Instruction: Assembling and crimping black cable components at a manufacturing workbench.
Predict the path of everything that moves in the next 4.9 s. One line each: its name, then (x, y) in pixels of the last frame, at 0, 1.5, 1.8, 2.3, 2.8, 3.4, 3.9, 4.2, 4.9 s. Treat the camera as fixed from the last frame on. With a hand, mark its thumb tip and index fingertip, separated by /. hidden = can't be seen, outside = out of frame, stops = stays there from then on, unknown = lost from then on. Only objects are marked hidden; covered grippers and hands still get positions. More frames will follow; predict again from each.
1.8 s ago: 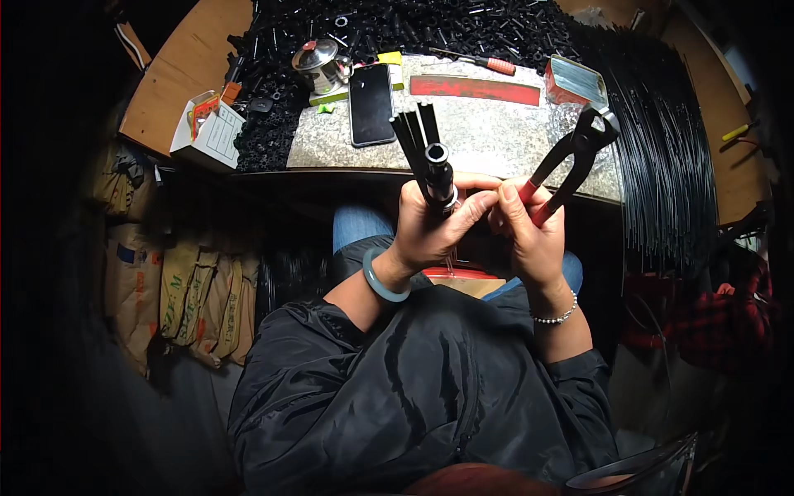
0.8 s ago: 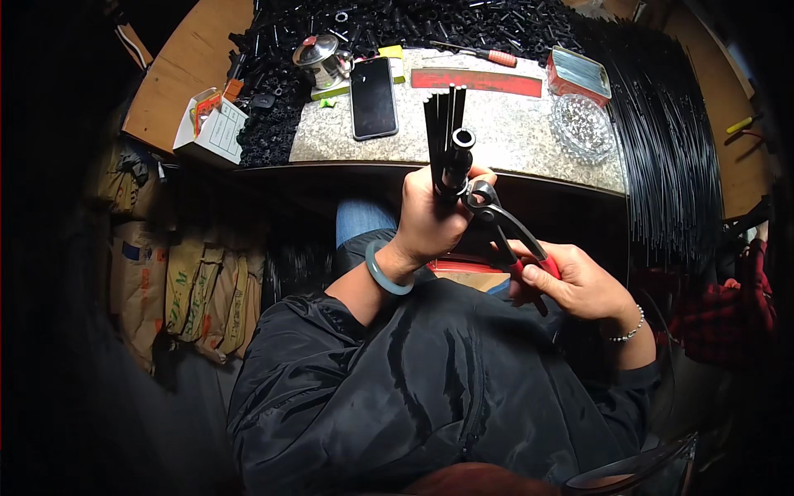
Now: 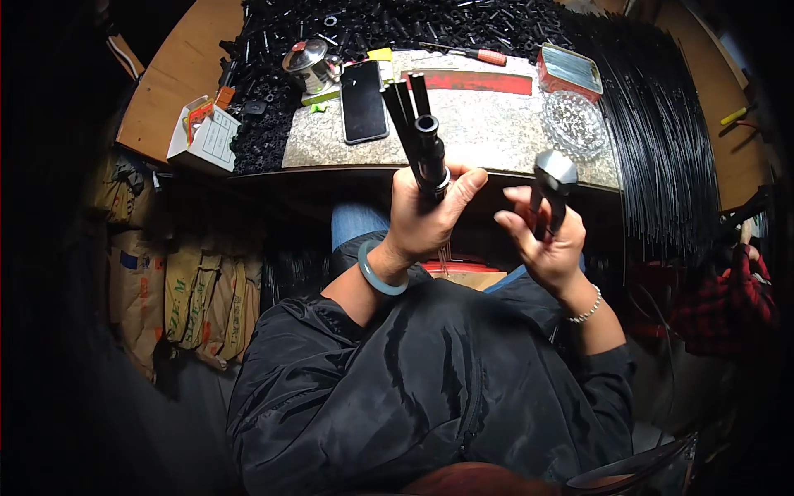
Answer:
red-handled pincer pliers: (550, 201) (544, 167) (519, 155) (499, 226) (500, 219) (493, 221) (497, 212) (514, 150) (534, 156)
bundle of black umbrella ribs: (427, 161) (443, 177) (413, 160) (422, 164) (427, 164) (426, 165) (425, 162) (366, 170) (507, 254)
left hand: (477, 178)/(479, 180) (489, 199)/(494, 167) (460, 166)/(473, 147) (464, 170)/(481, 161) (464, 171)/(478, 158) (462, 168)/(477, 155) (449, 169)/(465, 155) (380, 122)/(409, 105) (428, 206)/(468, 225)
right hand: (501, 216)/(509, 199) (469, 207)/(478, 187) (511, 206)/(493, 180) (513, 262)/(512, 255) (522, 257)/(514, 241) (511, 258)/(507, 258) (513, 241)/(528, 242) (531, 179)/(538, 152) (624, 313)/(592, 250)

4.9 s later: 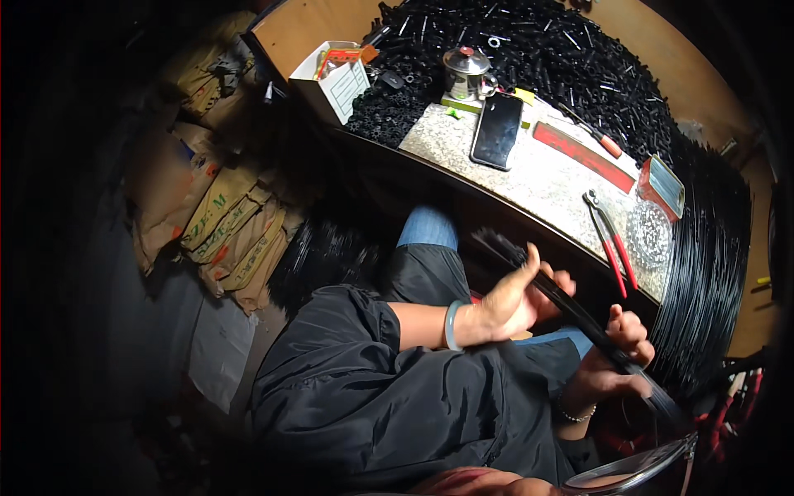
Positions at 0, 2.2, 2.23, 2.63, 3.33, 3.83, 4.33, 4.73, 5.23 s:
bundle of black umbrella ribs: (578, 317) (592, 286) (590, 286) (580, 282) (584, 278) (586, 278) (608, 291) (621, 288) (615, 248)
black plastic hub cap: hidden (438, 101) (453, 103) (632, 176) (644, 219) (645, 238) (643, 258) (650, 254) (632, 239)
left hand: (531, 250)/(555, 281) (434, 99)/(441, 95) (450, 96)/(458, 96) (627, 163)/(641, 169) (636, 201)/(648, 198) (634, 243)/(652, 223) (625, 262)/(643, 248) (637, 259)/(659, 232) (626, 243)/(646, 219)
right hand: (641, 397)/(639, 340) (596, 292)/(583, 289) (594, 290)/(581, 288) (583, 284)/(562, 269) (590, 277)/(566, 262) (588, 278)/(569, 259) (626, 281)/(608, 242) (633, 279)/(612, 255) (602, 255)/(600, 258)

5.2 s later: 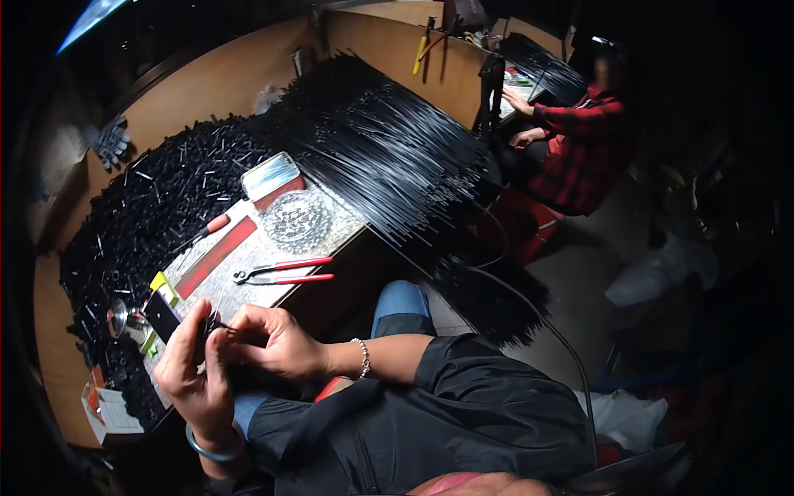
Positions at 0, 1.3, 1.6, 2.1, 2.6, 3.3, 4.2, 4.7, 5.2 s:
red-handled pincer pliers: (280, 272) (280, 272) (280, 272) (280, 272) (280, 272) (275, 271) (277, 305) (278, 323) (292, 357)
bundle of black umbrella ribs: (221, 337) (269, 354) (252, 349) (251, 341) (242, 357) (235, 371) (225, 359) (229, 357) (238, 365)
black plastic hub cap: (211, 325) (225, 314) (213, 318) (220, 321) (224, 353) (214, 347) (203, 327) (212, 331) (223, 344)
left hand: (213, 332)/(199, 304) (237, 328)/(209, 274) (232, 323)/(195, 271) (245, 318)/(210, 271) (237, 341)/(238, 317) (220, 326)/(228, 306) (203, 308)/(211, 292) (213, 312)/(223, 295) (225, 322)/(230, 302)
right hand: (226, 349)/(235, 344) (258, 336)/(243, 342) (245, 341)/(236, 330) (255, 348)/(246, 329) (237, 369)/(227, 330) (302, 280)/(304, 267) (311, 313)/(296, 295) (329, 331)/(335, 326) (346, 381)/(311, 372)

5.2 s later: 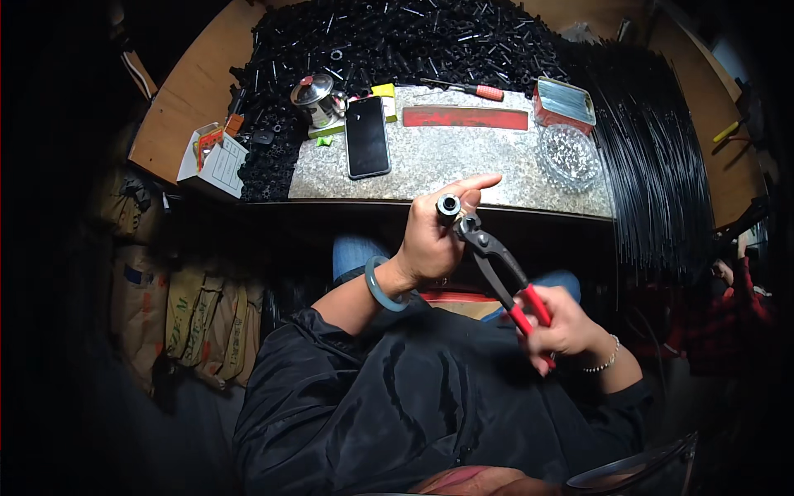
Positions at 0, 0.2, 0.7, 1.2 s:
red-handled pincer pliers: (502, 278) (505, 255) stops
right hand: (523, 339)/(502, 303) (532, 299)/(526, 257) (524, 300)/(515, 248) (512, 281)/(513, 294)

